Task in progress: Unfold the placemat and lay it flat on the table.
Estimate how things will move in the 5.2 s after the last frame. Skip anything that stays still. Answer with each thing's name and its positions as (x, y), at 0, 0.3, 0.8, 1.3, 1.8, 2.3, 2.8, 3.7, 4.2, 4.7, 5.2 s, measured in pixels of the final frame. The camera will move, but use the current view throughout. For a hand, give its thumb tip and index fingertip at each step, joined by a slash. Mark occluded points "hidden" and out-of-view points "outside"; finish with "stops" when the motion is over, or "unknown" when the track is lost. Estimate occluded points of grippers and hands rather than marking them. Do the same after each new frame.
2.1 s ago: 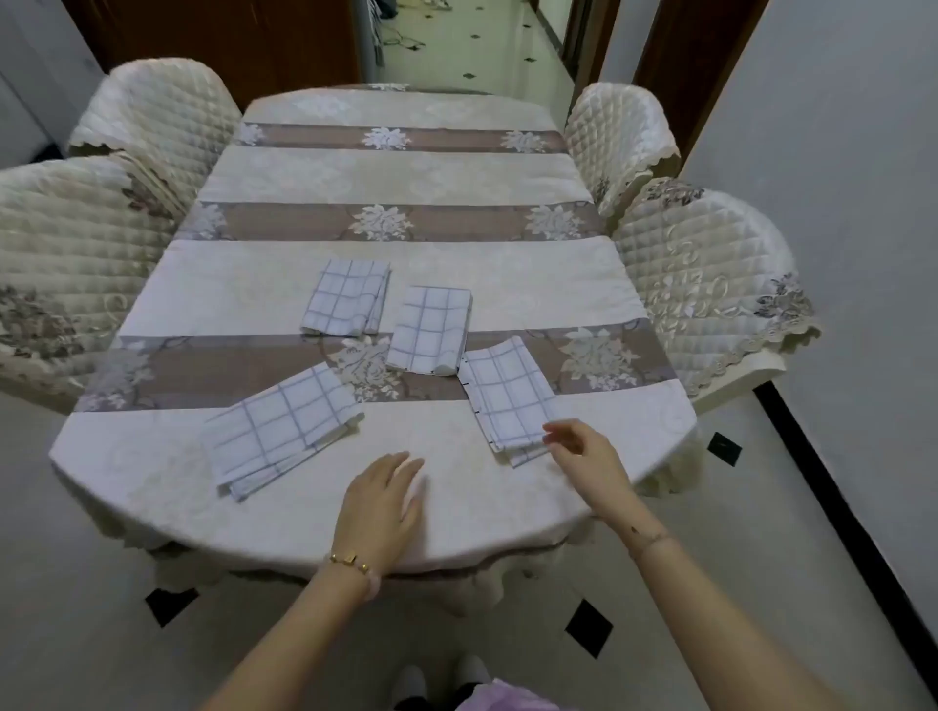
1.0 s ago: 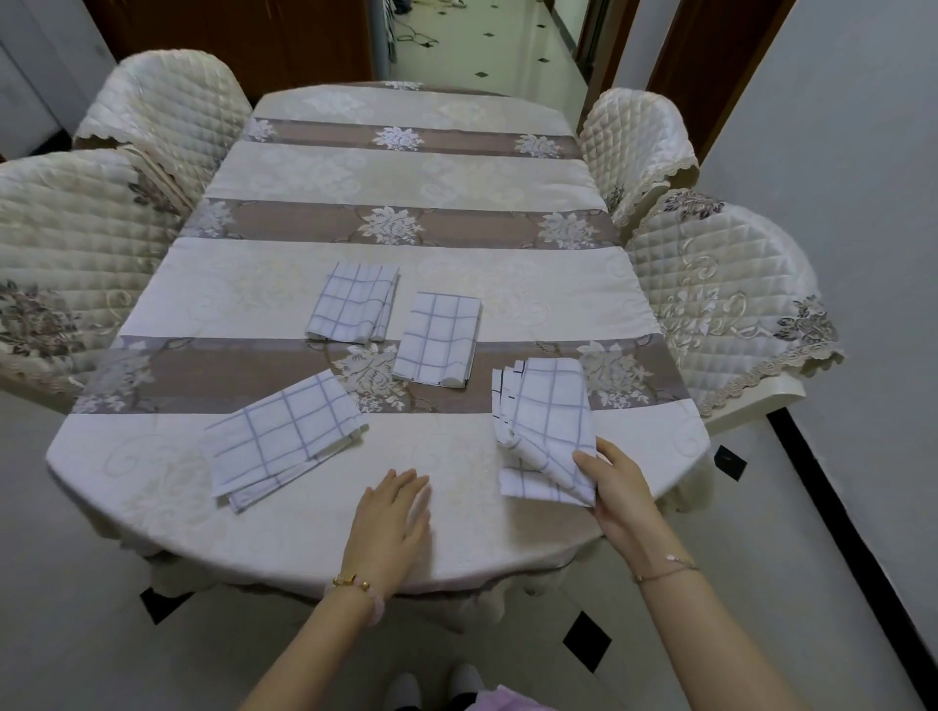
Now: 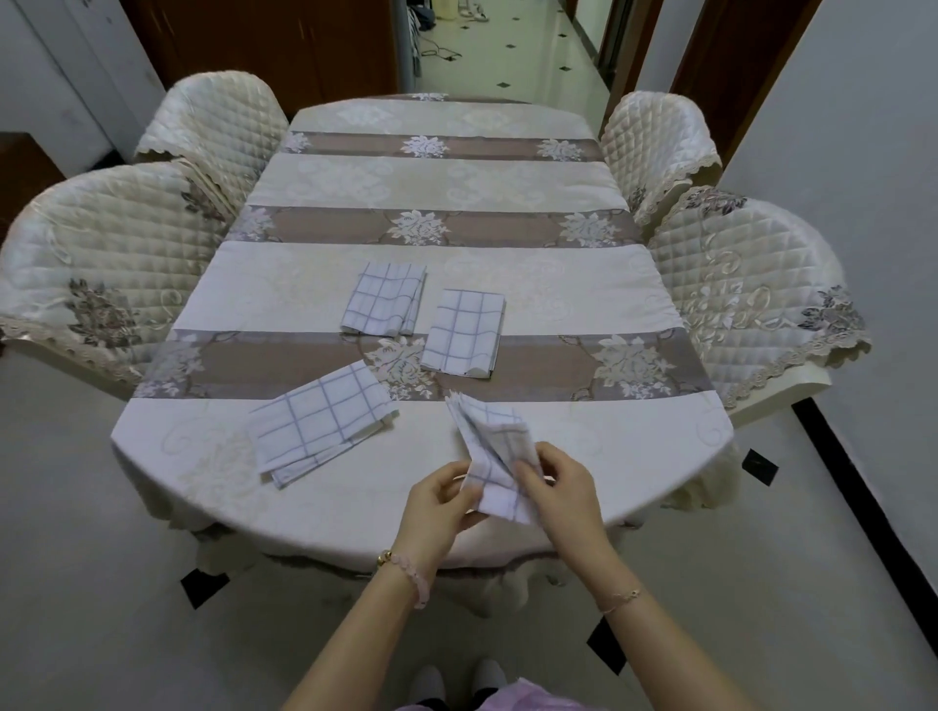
white grid-patterned placemat: (495, 456) (498, 439) (483, 488) (488, 489) (493, 516) (430, 448) (415, 474) (452, 502) (468, 491) (426, 481) (441, 500)
left hand: (480, 484)/(492, 472) (421, 486)/(429, 474) (410, 504)/(421, 501) (431, 491)/(437, 494) (476, 493)/(461, 506) (337, 468)/(335, 473) (404, 535)/(389, 533) (373, 503)/(374, 486) (419, 488)/(417, 444) (477, 529)/(476, 528) (303, 493)/(308, 489)
right hand: (516, 463)/(525, 481) (564, 458)/(563, 444) (559, 484)/(556, 482) (549, 474)/(550, 452) (469, 456)/(463, 463) (570, 473)/(574, 474) (523, 570)/(515, 555) (545, 488)/(541, 495) (536, 535)/(526, 540) (482, 525)/(463, 529) (556, 506)/(553, 504)

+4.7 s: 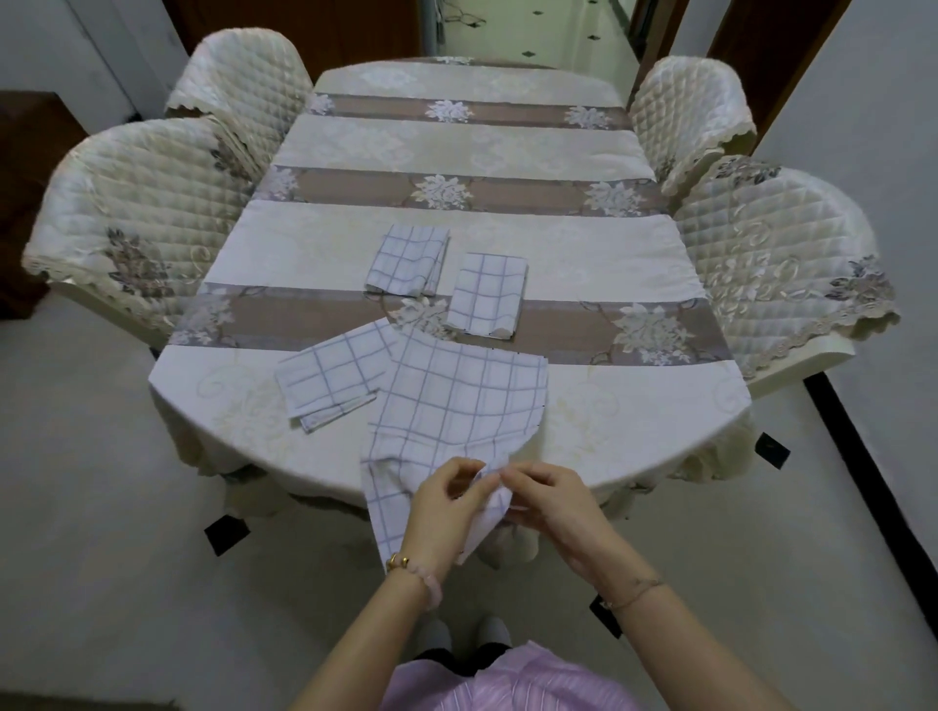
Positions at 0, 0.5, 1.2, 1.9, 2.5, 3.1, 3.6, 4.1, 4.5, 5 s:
white grid-patterned placemat: (450, 425) (464, 445) (398, 474) (453, 471) (756, 622) outside outside outside (930, 181) (824, 63)
left hand: (497, 471)/(496, 472) (334, 431)/(339, 427) (172, 510)/(218, 492) (261, 436)/(265, 440) (626, 472)/(611, 486) (934, 501)/(924, 508) outside (902, 241)/(896, 250) (852, 148)/(847, 156) (786, 33)/(785, 43)
right hand: (502, 469)/(483, 472) (573, 456)/(571, 455) (559, 448)/(556, 458) (642, 455)/(636, 463) outside outside outside outside outside (861, 36)/(856, 39)

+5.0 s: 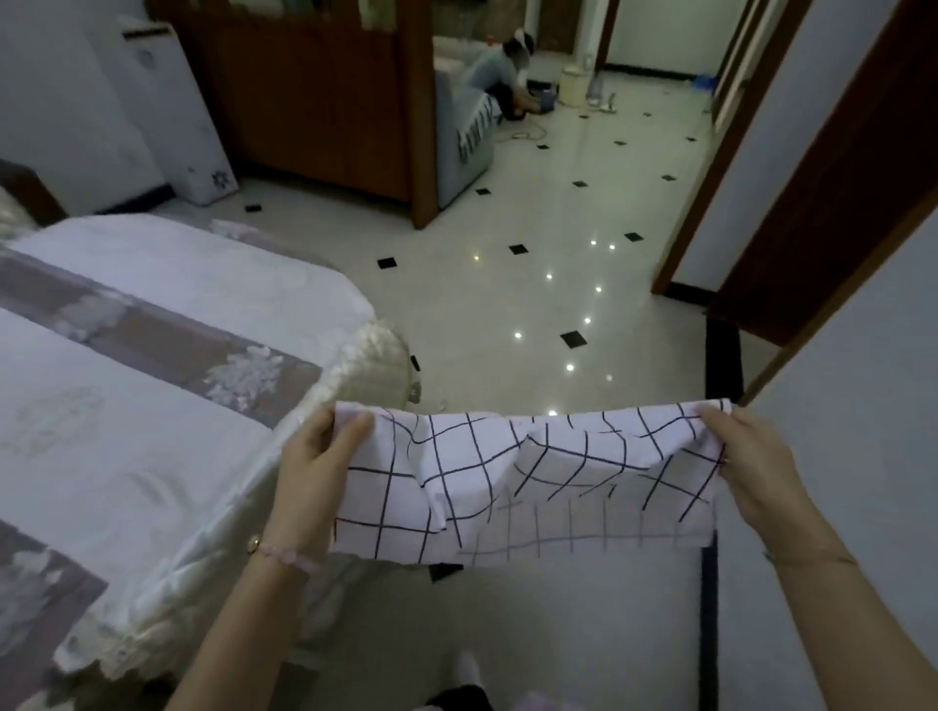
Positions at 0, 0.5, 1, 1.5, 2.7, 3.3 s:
white grid-patterned placemat: (528, 472) (296, 298) (167, 328) (116, 311) (197, 387) (192, 390)
left hand: (372, 410)/(376, 427) (32, 297)/(45, 293) outside outside (90, 528)/(49, 536) (222, 439)/(214, 433)
right hand: (700, 406)/(686, 408) (413, 198)/(409, 201) (247, 228)/(245, 232) (224, 222)/(220, 227) (295, 312)/(300, 310) (229, 349)/(213, 346)

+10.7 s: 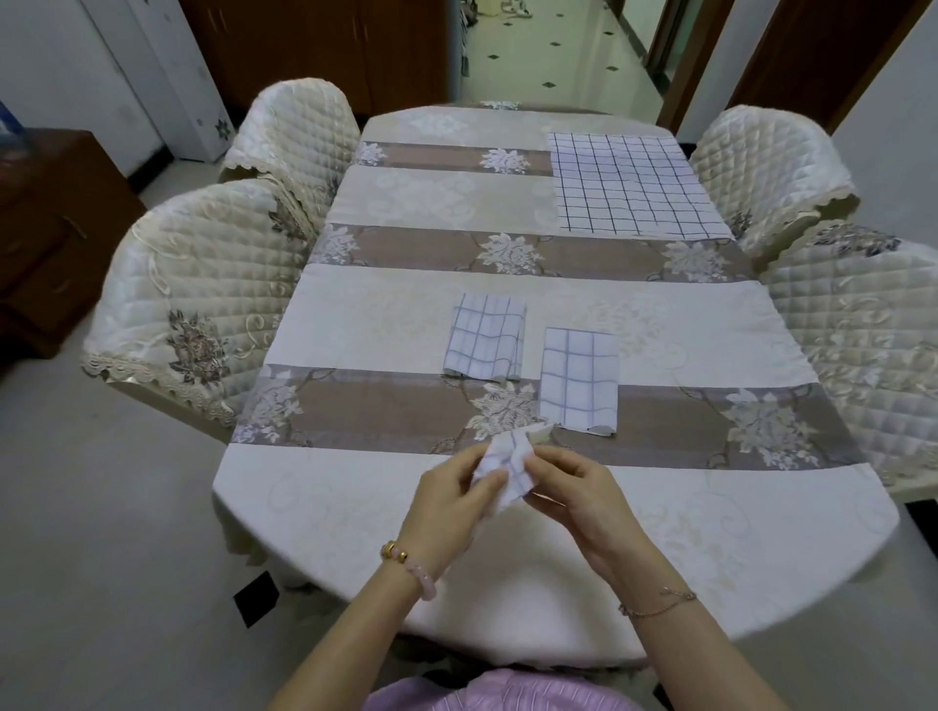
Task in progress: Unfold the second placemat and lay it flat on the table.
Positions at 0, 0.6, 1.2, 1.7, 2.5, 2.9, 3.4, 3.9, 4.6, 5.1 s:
white grid-patterned placemat: (509, 463) (477, 528) (508, 532) (510, 497) (471, 484) (457, 516) (463, 524) (455, 523) (485, 496) (468, 499)
left hand: (509, 468)/(518, 446) (409, 456)/(408, 469) (425, 555)/(413, 559) (455, 482)/(433, 505) (329, 414)/(332, 411) (336, 416)/(323, 402) (467, 581)/(468, 535) (512, 565)/(498, 529) (451, 433)/(456, 436) (324, 361)/(330, 359)
right hand: (524, 461)/(510, 454) (558, 449)/(554, 453) (582, 460)/(579, 461) (441, 530)/(449, 485) (590, 422)/(593, 448) (577, 425)/(585, 437) (597, 503)/(591, 507) (589, 559)/(620, 590) (596, 478)/(587, 498) (619, 389)/(615, 396)

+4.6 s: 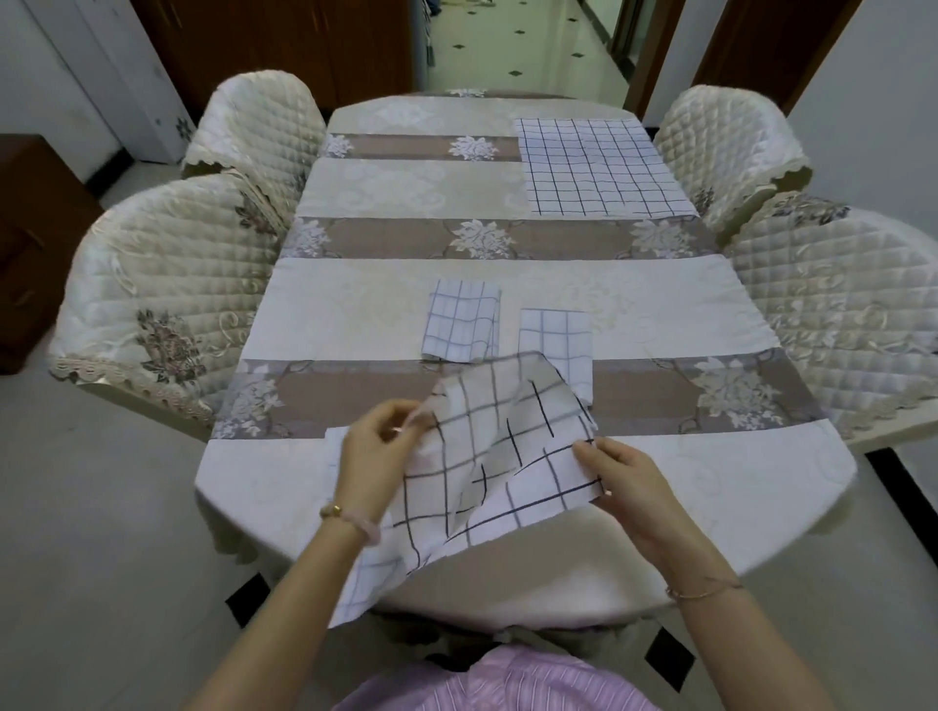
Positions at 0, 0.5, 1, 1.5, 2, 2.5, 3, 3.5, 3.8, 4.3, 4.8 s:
white grid-patterned placemat: (466, 469) (452, 476) (456, 475) (457, 476) (419, 502) outside outside outside outside outside (98, 130)
left hand: (430, 411)/(435, 412) (301, 350)/(307, 348) (308, 366)/(305, 382) (288, 464)/(282, 456) (196, 528)/(198, 524) outside outside outside outside outside (62, 103)/(69, 108)
right hand: (572, 445)/(565, 466) (592, 361)/(590, 369) (583, 344)/(584, 353) (604, 437)/(602, 448) (550, 407)/(546, 419) (305, 517)/(315, 528) (76, 541)/(110, 543) outside outside (60, 189)/(60, 197) (155, 120)/(154, 132)

